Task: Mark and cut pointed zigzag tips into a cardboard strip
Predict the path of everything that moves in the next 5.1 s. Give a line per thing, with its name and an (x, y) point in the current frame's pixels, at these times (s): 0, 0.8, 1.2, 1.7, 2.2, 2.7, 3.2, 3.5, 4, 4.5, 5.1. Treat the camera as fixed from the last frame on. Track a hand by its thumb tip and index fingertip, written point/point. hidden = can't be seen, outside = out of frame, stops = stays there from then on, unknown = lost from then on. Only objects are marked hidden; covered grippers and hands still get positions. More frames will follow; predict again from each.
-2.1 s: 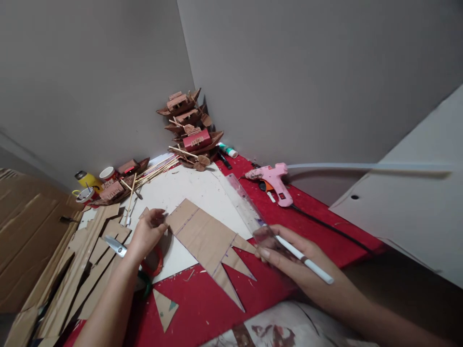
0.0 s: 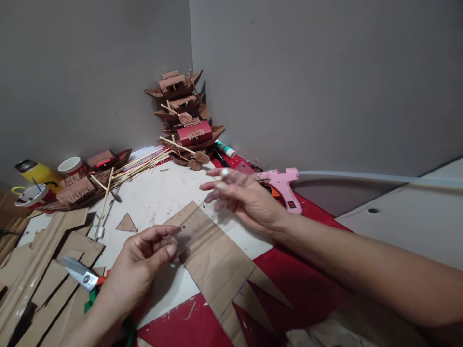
clear plastic ruler: (203, 214) (186, 189) (196, 183) (152, 198) (173, 229) (166, 230) (176, 227) stops
white marker with purple tip: (223, 173) (180, 163) (173, 191) (205, 198) (213, 207) (265, 179) (258, 181) (256, 182) (254, 186) (253, 188) (249, 192)
left hand: (184, 244)/(181, 230) (170, 234)/(164, 238) (195, 233)/(174, 228) (172, 219)/(160, 222) (159, 252)/(156, 230) (164, 235)/(164, 226) (178, 234)/(176, 223) (180, 231)/(179, 222) stops
right hand: (213, 189)/(211, 178) (163, 193)/(177, 170) (167, 217)/(179, 193) (186, 213)/(201, 195) (206, 217)/(209, 214) (241, 168)/(221, 180) (231, 179)/(224, 192) (229, 180)/(225, 195) (227, 186)/(224, 198) (224, 194)/(221, 200) (223, 201)/(219, 205)

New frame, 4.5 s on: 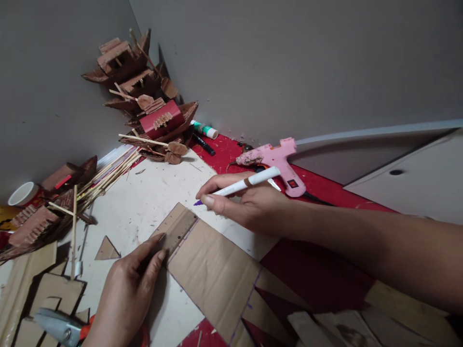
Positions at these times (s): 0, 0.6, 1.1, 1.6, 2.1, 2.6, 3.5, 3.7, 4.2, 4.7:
clear plastic ruler: (163, 243) (164, 243) (164, 246) (163, 248) (163, 247) (163, 248) (163, 249) (162, 249) (152, 255) (158, 255)
white marker with purple tip: (239, 185) (236, 190) (216, 209) (213, 212) (212, 212) (212, 212) (218, 203) (220, 201) (225, 199) (227, 200)
left hand: (165, 251)/(164, 237) (164, 251)/(164, 237) (164, 252)/(164, 235) (164, 252)/(166, 236) (165, 252)/(165, 235) (164, 253)/(165, 236) (165, 253)/(166, 236) (164, 253)/(165, 238) (155, 261)/(160, 252) (159, 259)/(163, 252)
right hand: (204, 201)/(204, 209) (205, 210)/(203, 216) (199, 227)/(199, 230) (196, 229)/(195, 232) (196, 229)/(197, 233) (197, 229)/(197, 233) (195, 221)/(195, 220) (196, 219)/(195, 219) (198, 217)/(197, 217) (201, 220)/(197, 220)

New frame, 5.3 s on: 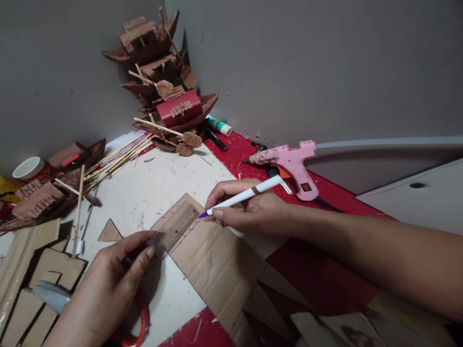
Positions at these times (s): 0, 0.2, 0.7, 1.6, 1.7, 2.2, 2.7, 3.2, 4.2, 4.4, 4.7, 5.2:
clear plastic ruler: (158, 244) (156, 246) (145, 260) (140, 268) stops
white marker with purple tip: (242, 197) (242, 197) (241, 195) (237, 197) (237, 197) (236, 201) (234, 213) (216, 228) stops
left hand: (159, 249)/(163, 239) (156, 250)/(163, 243) (138, 272)/(143, 261) (137, 276)/(142, 265) (137, 277)/(142, 266) (137, 276)/(143, 264) (137, 275)/(144, 263) (140, 274)/(148, 261) (138, 275)/(148, 263) stops
right hand: (215, 213)/(209, 214) (215, 214)/(209, 215) (214, 213)/(209, 215) (213, 216)/(208, 218) (212, 217)/(207, 219) (212, 219)/(207, 222) (208, 232)/(201, 234) (197, 237)/(191, 242) (195, 240)/(188, 243) stops

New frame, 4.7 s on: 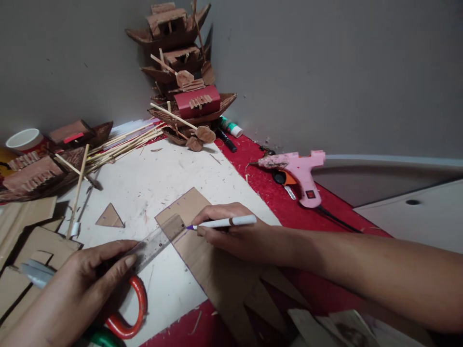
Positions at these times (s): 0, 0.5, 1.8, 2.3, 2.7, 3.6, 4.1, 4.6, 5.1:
cardboard strip with zigzag tips: (226, 271) (226, 271) (218, 259) (225, 233) (227, 237) (221, 235) (221, 239) stops
clear plastic ruler: (143, 253) (143, 252) (119, 230) (133, 249) (142, 253) (166, 252) (169, 260) (172, 269) (175, 249)
white marker with purple tip: (223, 223) (224, 222) (288, 285) (296, 202) (297, 211) (246, 224) (237, 226) (248, 236) (236, 256)
left hand: (143, 263)/(148, 249) (142, 260)/(147, 252) (103, 245)/(101, 229) (113, 261)/(115, 229) (139, 267)/(140, 241) (158, 269)/(159, 253) unknown
right hand: (202, 232)/(193, 233) (202, 231)/(196, 233) (299, 313)/(256, 256) (299, 215)/(269, 197) (286, 220)/(271, 202) (257, 258)/(227, 215) (258, 261)/(219, 227) (262, 268)/(220, 231) (231, 252)/(213, 251)

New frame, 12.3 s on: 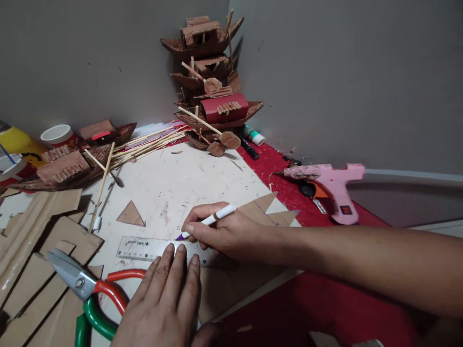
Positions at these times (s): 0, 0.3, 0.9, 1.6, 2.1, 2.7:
white marker with purple tip: (207, 222) (201, 216) (208, 211) (227, 217) (235, 222) (241, 222)
right hand: (187, 228)/(188, 240) (183, 224)/(187, 235) (199, 226)/(212, 233) (220, 232)/(235, 239) (222, 233)/(240, 240) (226, 234)/(245, 240)

